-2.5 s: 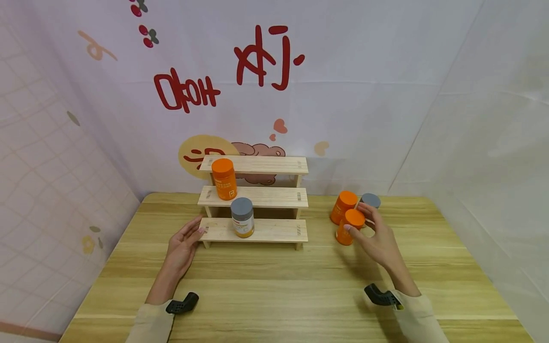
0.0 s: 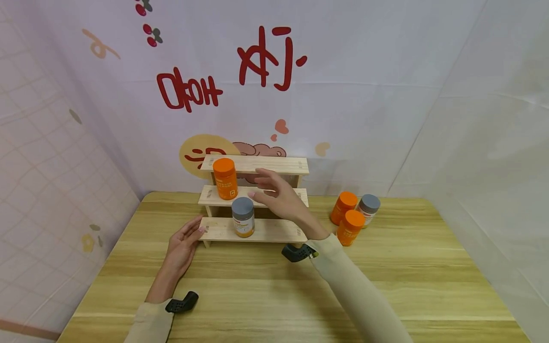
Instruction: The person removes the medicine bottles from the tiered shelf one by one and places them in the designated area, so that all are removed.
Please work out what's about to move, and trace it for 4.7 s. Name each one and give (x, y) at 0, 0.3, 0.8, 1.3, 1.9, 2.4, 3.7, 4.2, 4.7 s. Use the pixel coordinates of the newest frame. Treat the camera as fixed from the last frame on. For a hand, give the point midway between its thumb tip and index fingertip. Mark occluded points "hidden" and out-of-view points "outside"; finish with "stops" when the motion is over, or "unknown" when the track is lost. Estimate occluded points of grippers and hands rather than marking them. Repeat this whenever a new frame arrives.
orange medicine bottle: (226, 179) (226, 179) (226, 179) (225, 179) (230, 180) (243, 180) (279, 195) (296, 201) (322, 206)
right hand: (251, 182) (242, 178) (227, 176) (220, 174) (222, 177) (237, 176) (275, 191) (293, 200) (320, 206)

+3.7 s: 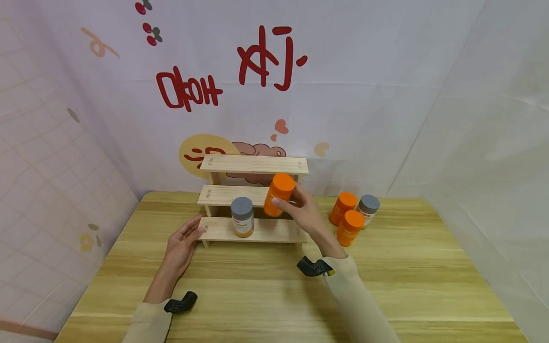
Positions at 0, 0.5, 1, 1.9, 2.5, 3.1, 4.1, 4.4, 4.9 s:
orange medicine bottle: (279, 195) (296, 201) (321, 206) (372, 210) (391, 214) (386, 224) (376, 231) stops
right hand: (274, 191) (292, 200) (319, 206) (373, 207) (393, 214) (387, 225) (377, 229) (390, 219) (392, 205)

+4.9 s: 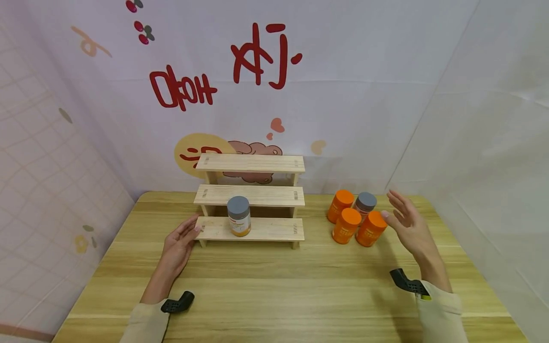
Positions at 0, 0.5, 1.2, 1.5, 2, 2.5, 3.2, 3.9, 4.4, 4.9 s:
gray-capped medicine bottle with white label: (239, 216) (239, 216) (239, 216) (239, 216) (239, 216) (239, 216) (240, 216) (241, 218) (249, 220) (267, 221)
right hand: (389, 203) (367, 203) (318, 222) (301, 226) (282, 223) (260, 218) (238, 215) (234, 216) (242, 219) (261, 220)

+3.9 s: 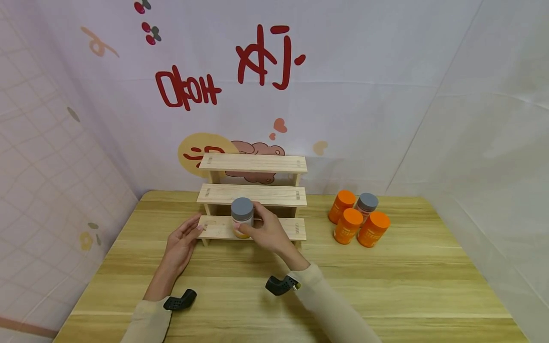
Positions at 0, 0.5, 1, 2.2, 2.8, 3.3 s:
gray-capped medicine bottle with white label: (243, 217) (251, 220) (269, 221) (320, 232) (340, 240) (349, 249)
right hand: (237, 214) (245, 218) (263, 219) (318, 231) (340, 238) (349, 247)

